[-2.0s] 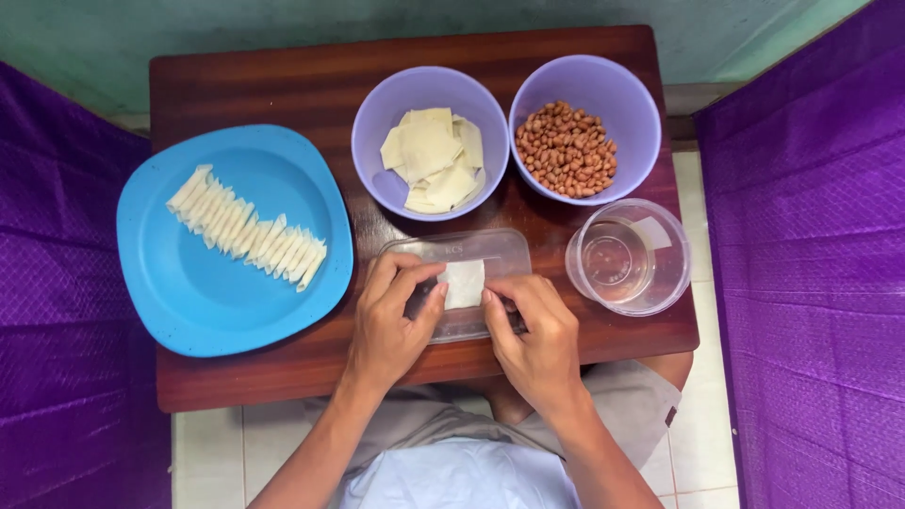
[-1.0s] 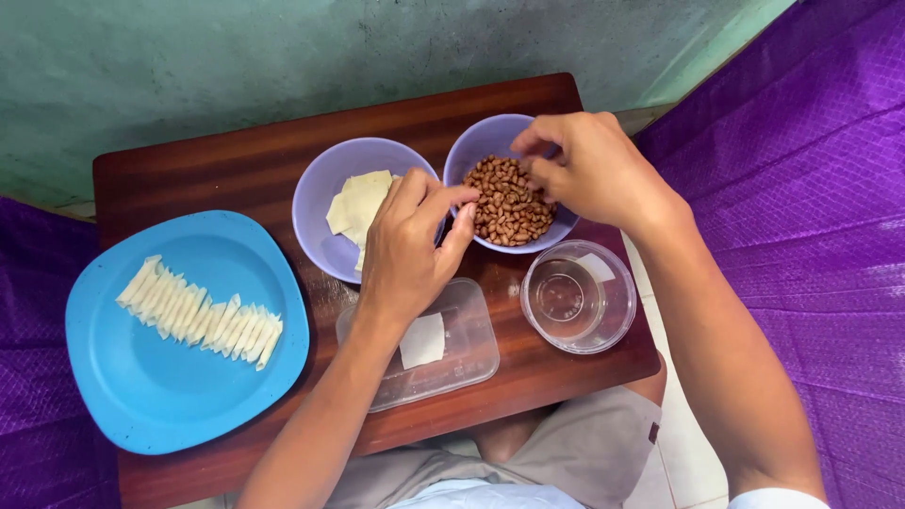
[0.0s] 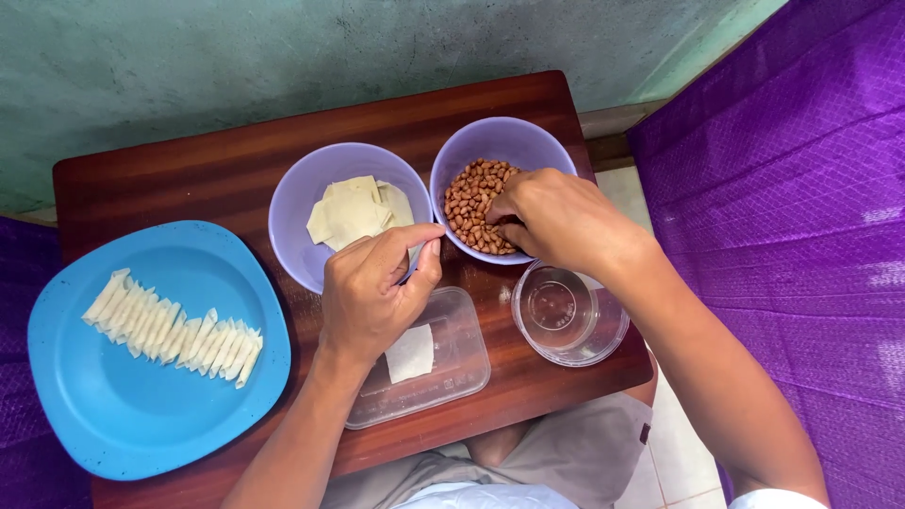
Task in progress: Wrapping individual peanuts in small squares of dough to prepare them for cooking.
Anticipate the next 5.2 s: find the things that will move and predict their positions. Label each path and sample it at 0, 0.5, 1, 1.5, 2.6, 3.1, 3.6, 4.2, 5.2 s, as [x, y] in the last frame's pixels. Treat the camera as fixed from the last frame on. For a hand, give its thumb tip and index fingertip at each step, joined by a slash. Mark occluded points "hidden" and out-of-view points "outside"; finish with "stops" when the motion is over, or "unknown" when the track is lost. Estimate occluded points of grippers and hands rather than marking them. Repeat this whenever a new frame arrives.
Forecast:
small dough square: [410, 353] [410, 353] [410, 353] [410, 353] [397, 369] [396, 368] [393, 363] stops
left hand: [434, 241]/[443, 230] [434, 239]/[443, 230] [432, 242]/[441, 232] [431, 240]/[440, 230] [393, 393]/[392, 383] [401, 398]/[400, 394] [390, 400]/[389, 397] stops
right hand: [514, 230]/[502, 221] [513, 214]/[515, 214] [524, 207]/[525, 213] [505, 211]/[507, 205] [430, 393]/[413, 400] [415, 390]/[408, 389] [408, 387]/[403, 384] [409, 388]/[405, 387] [401, 400]/[392, 391]

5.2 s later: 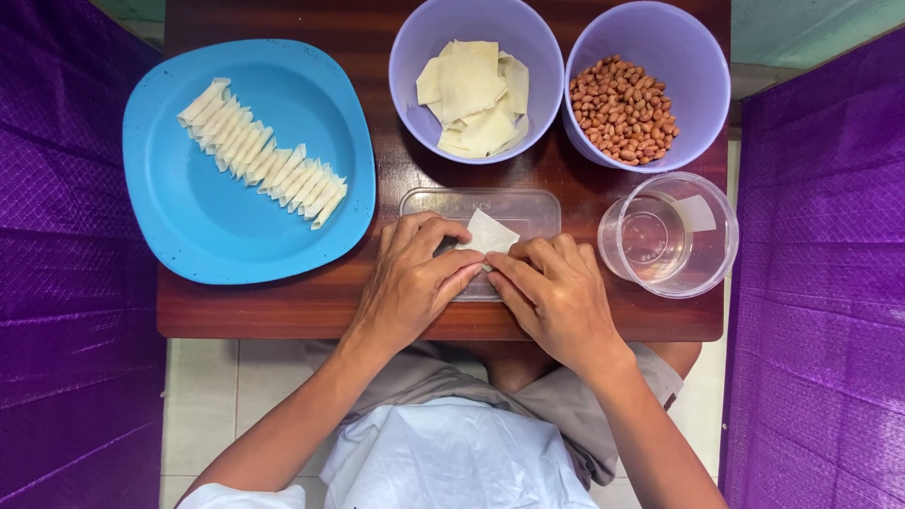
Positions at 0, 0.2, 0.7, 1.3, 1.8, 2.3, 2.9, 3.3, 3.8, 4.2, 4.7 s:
right hand: [494, 272]/[489, 261] [496, 269]/[491, 264] [495, 264]/[491, 263] [491, 260]/[490, 262] [495, 263]/[490, 258] [490, 261]/[486, 259] [490, 261]/[487, 259] [484, 255]/[486, 253] stops

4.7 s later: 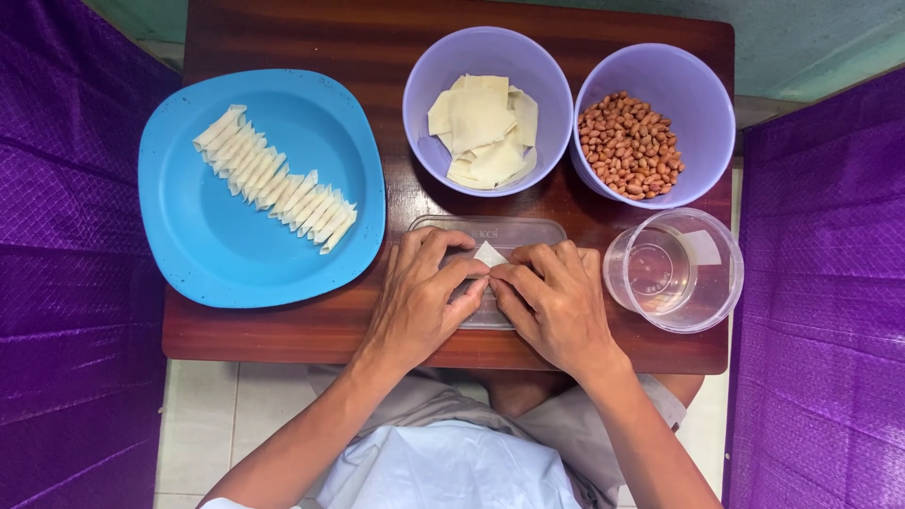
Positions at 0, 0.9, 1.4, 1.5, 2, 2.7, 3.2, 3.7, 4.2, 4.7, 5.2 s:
small dough square: [488, 257] [485, 257] [484, 255] [483, 255] [478, 263] [504, 280] [558, 302] [624, 304] [623, 306] [622, 307] [639, 318]
left hand: [484, 282]/[485, 274] [483, 278]/[481, 269] [481, 274]/[477, 267] [480, 271]/[476, 267] [463, 273]/[464, 265] [516, 308]/[524, 308] [558, 308]/[555, 326] [626, 305]/[620, 324] [626, 305]/[619, 324] [624, 307]/[617, 326] [634, 318]/[627, 334]
right hand: [494, 277]/[494, 275] [490, 271]/[490, 269] [490, 272]/[488, 268] [490, 271]/[488, 267] [490, 269]/[488, 265] [518, 300]/[519, 285] [701, 305]/[703, 286] [727, 295]/[677, 287] [724, 294]/[675, 295] [722, 341]/[674, 311] [694, 367]/[650, 319]

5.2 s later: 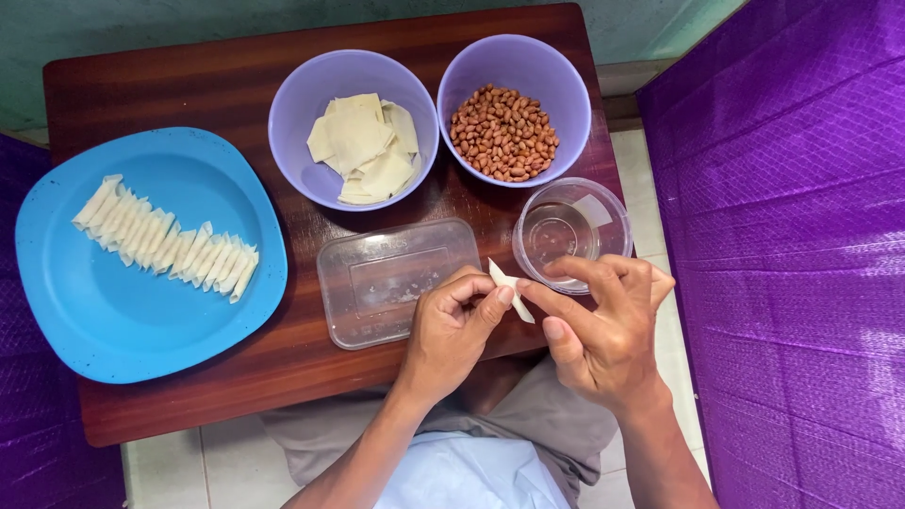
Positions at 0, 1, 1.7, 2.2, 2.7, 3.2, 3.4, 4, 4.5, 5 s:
small dough square: [509, 290] [498, 292] [446, 306] [290, 311] [121, 221] [116, 211] [114, 211] [113, 213] [149, 227] [149, 227]
left hand: [510, 290]/[513, 307] [507, 304]/[499, 304] [458, 328]/[430, 313] [280, 355]/[246, 329] [51, 256]/[37, 241] [82, 250]/[74, 226] [84, 250]/[79, 226] [86, 248]/[80, 227] [77, 248]/[71, 225] [278, 193]/[286, 180]
right hand: [549, 322]/[515, 288] [522, 312]/[548, 269] [468, 335]/[488, 261] [295, 324]/[279, 242] [134, 225]/[94, 177] [137, 214]/[86, 167] [133, 212]/[81, 168] [130, 217]/[79, 171] [118, 206]/[72, 169] [403, 233]/[376, 221]

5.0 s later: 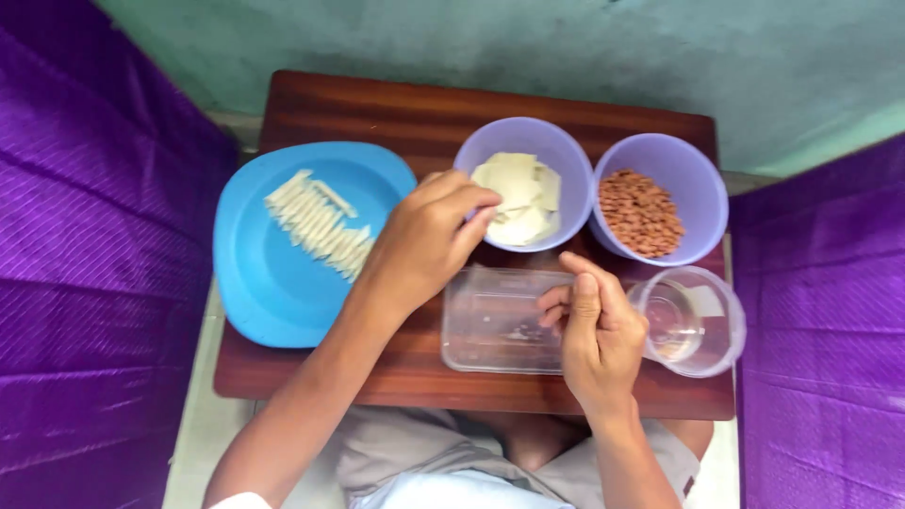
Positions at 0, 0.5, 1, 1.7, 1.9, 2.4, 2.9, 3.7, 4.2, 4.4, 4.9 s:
small dough square: hidden hidden [520, 201] [518, 183] [515, 184] [490, 172] [522, 259] [510, 331] [525, 328] [523, 323] [530, 323]
left hand: [491, 214]/[502, 206] [517, 224]/[522, 210] [523, 188]/[524, 187] [514, 174]/[525, 154] [509, 180]/[515, 152] [472, 165]/[496, 126] [501, 241]/[534, 214] [501, 341]/[504, 319] [509, 335]/[515, 326] [520, 348]/[516, 330] [526, 376]/[522, 316]
right hand: [589, 279]/[559, 261] [600, 308]/[594, 282] [604, 242]/[604, 210] [524, 189]/[547, 129] [528, 190]/[545, 133] [558, 189]/[568, 134] [549, 258]/[566, 204] [536, 338]/[545, 310] [554, 329]/[554, 313] stops

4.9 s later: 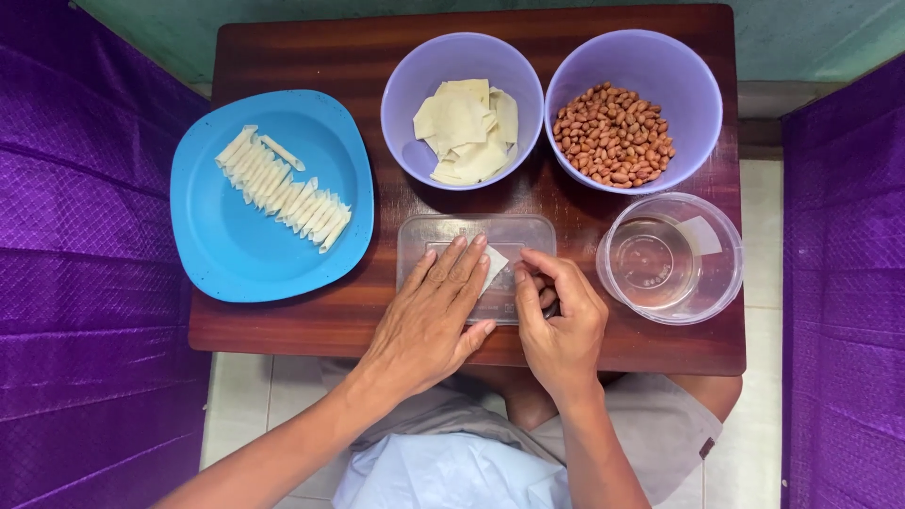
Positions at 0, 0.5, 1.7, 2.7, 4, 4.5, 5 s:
left hand: [493, 321]/[485, 258] [495, 332]/[501, 263] [574, 159]/[578, 145] [576, 158]/[581, 151] [480, 281]/[490, 277] [480, 300]/[483, 291] [481, 298]/[482, 294]
right hand: [520, 271]/[518, 252] [519, 290]/[529, 293] [677, 123]/[655, 123] [634, 151]/[630, 147] [515, 320]/[504, 319] [499, 297]/[495, 294] [500, 297]/[494, 294]

